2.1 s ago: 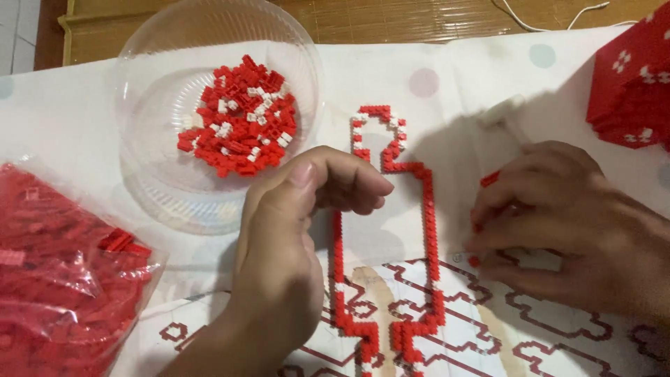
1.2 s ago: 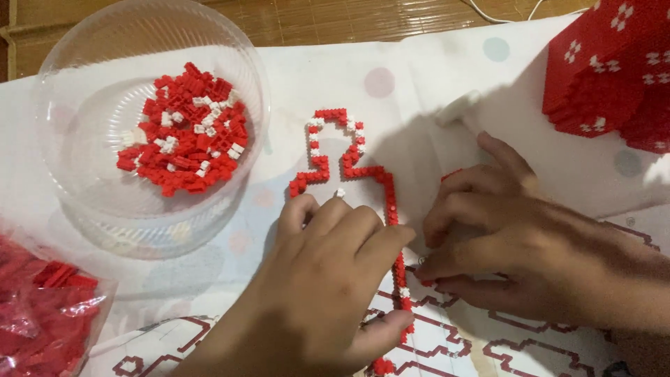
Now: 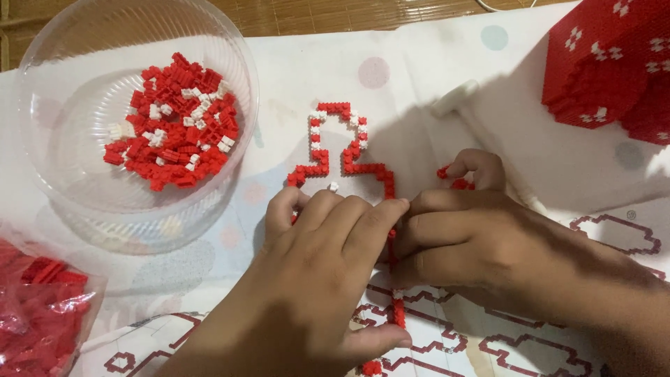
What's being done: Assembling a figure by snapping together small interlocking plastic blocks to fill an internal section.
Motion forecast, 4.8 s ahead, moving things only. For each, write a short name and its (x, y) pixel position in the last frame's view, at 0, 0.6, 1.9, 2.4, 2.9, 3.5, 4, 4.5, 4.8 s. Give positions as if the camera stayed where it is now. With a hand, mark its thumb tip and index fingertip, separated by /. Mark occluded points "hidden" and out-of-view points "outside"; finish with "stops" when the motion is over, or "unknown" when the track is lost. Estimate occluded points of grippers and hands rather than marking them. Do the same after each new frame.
left hand: (402, 343)/(400, 205) (404, 339)/(398, 203) (383, 332)/(398, 203) (379, 330)/(398, 203) (386, 332)/(399, 204) (409, 334)/(401, 210) (387, 292)/(393, 211) (381, 286)/(396, 214) (376, 293)/(399, 217)
right hand: (404, 266)/(389, 286) (404, 265)/(389, 285) (404, 294)/(411, 290) (406, 288)/(415, 289) (409, 300)/(414, 292) (429, 301)/(395, 283) (408, 287)/(425, 309) (420, 289)/(424, 307) (419, 290)/(425, 308)

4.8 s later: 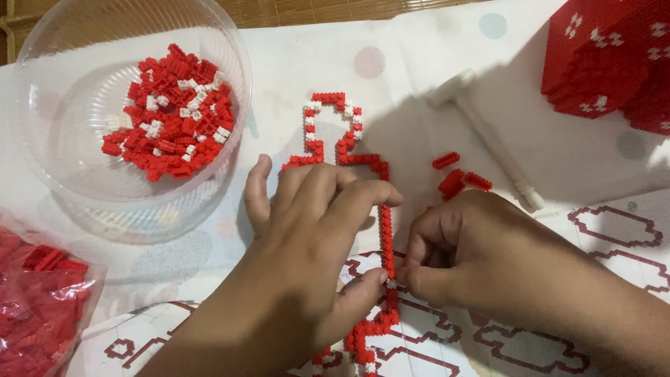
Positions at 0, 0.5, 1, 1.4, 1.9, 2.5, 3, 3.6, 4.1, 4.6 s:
red and white block outline frame: (337, 237) (339, 237) (339, 237) (339, 237) (339, 237) (339, 237) (339, 237) (339, 237) (339, 245) (346, 250)
tiny white block: hidden hidden hidden (327, 177) (380, 213) (406, 250) hidden hidden (425, 235) (437, 218)
bunch of long red bricks: (455, 181) (455, 181) (455, 181) (458, 195) (472, 201) stops
left hand: (370, 282)/(392, 205) (354, 243)/(378, 226) (297, 189)/(329, 172) (313, 195)/(327, 157) (378, 221)/(380, 203) (394, 256)/(416, 233) (393, 248)/(406, 241) (409, 277)/(399, 270) (433, 303)/(367, 277) (367, 325)/(347, 376)
right hand: (413, 279)/(419, 297) (471, 168)/(465, 144) (447, 228)/(424, 196) (457, 217)/(450, 211) (454, 217)/(449, 198) (423, 246)/(405, 235) (417, 251)/(412, 241) (406, 276)/(405, 257) (420, 240)/(436, 236) (438, 226)/(448, 213)

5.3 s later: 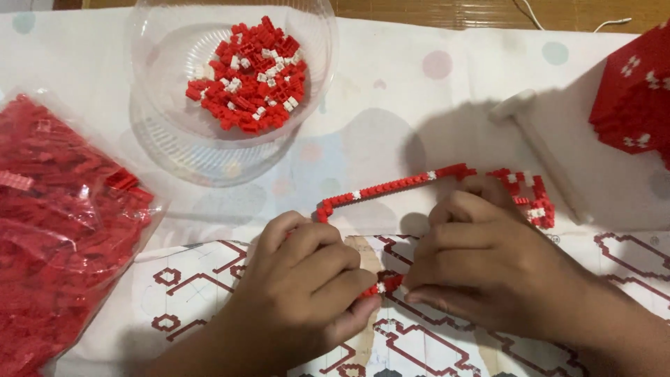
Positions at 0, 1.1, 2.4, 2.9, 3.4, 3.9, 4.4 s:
red and white block outline frame: (403, 230) (402, 230) (394, 212) (403, 222) (377, 196) (373, 194) (372, 193)
bunch of long red bricks: (517, 202) (517, 202) (517, 202) (517, 202) (517, 202) (516, 196) (547, 193)
left hand: (379, 284)/(364, 285) (377, 284)/(361, 284) (363, 263)/(353, 274) (378, 281)/(353, 297) (371, 246)/(360, 248) (365, 244)/(357, 246) (362, 246)/(358, 244)
right hand: (406, 296)/(410, 287) (390, 285)/(403, 279) (508, 198)/(500, 193) (540, 150)/(539, 149) (509, 193)/(502, 183) (530, 202)/(520, 201) (576, 197)/(574, 194)

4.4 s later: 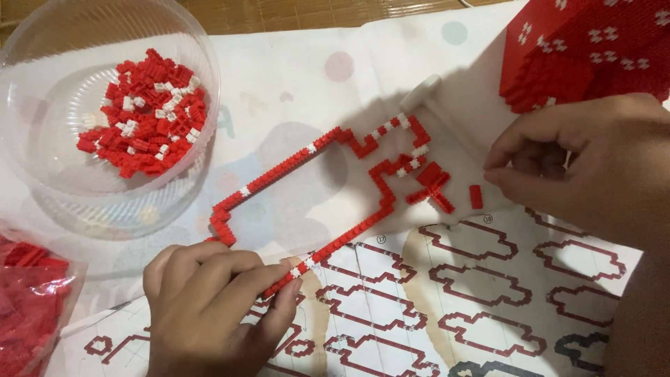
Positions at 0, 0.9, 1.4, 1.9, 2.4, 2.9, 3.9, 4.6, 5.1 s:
red and white block outline frame: (304, 207) (282, 192) (286, 208) (290, 217) stops
clear plastic bowl of blocks: (108, 110) (108, 110) (108, 110) (102, 90) (349, 273) (353, 304) (356, 273) (363, 283) (360, 282)
bunch of long red bricks: (438, 188) (438, 188) (462, 181) (460, 199) stops
left hand: (290, 270)/(285, 269) (255, 285)/(252, 267) (282, 343)/(257, 300) (98, 218)/(142, 208) outside (316, 375)/outside outside outside outside
right hand: (494, 173)/(492, 170) (414, 208)/(398, 138) (436, 192)/(423, 173) (435, 161)/(435, 134) (442, 216)/(440, 204) (446, 216)/(453, 209) (349, 339)/(337, 321) (327, 300)/(331, 297) (330, 312)/(320, 304)

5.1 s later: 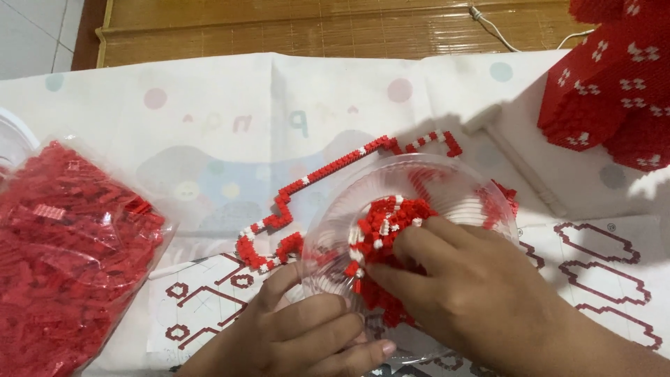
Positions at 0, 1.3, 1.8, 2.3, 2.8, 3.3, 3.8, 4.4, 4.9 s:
clear plastic bowl of blocks: (409, 254) (403, 251) (420, 260) (420, 259) (420, 260) (419, 256) (418, 256) (417, 257) (433, 300)
left hand: (361, 338)/(382, 348) (355, 324)/(384, 343) (363, 340)/(382, 352) (359, 333)/(382, 351) (363, 334)/(384, 348) (367, 341)/(381, 346) (369, 338)/(370, 348) (358, 332)/(380, 348) (352, 358)/(350, 355)
right hand: (381, 277)/(373, 270) (433, 241)/(430, 238) (384, 244)/(400, 266) (381, 246)/(400, 272) (367, 271)/(379, 271) (380, 251)/(395, 279) (384, 248)/(392, 278) (458, 235)/(450, 228) (424, 195)/(412, 164)

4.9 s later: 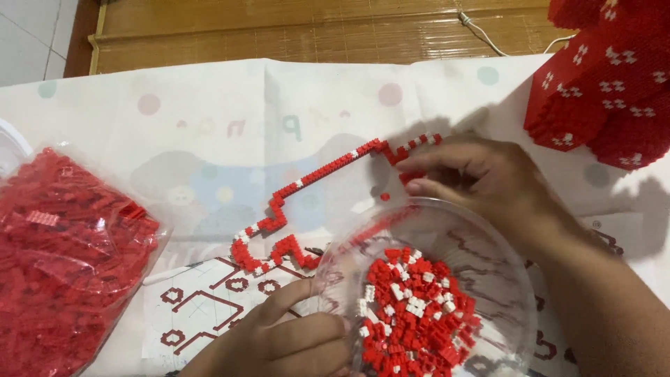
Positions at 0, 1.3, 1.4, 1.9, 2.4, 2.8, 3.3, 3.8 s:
clear plastic bowl of blocks: (424, 296) (429, 292) (428, 292) (428, 291) (428, 291) (428, 290) (429, 291) (438, 295)
left hand: (347, 357)/(345, 354) (363, 351)/(352, 338) (366, 353)/(348, 343) (366, 350)/(351, 338) (354, 344)/(351, 338) (357, 346)/(351, 338) (365, 350)/(348, 344) (345, 345)/(352, 346)
right hand: (416, 195)/(404, 165) (393, 267)/(408, 278) (384, 281)/(392, 277) (398, 274)/(407, 276) (388, 274)/(403, 274) (390, 296)/(398, 286) (396, 276)/(404, 288) (422, 200)/(425, 202)

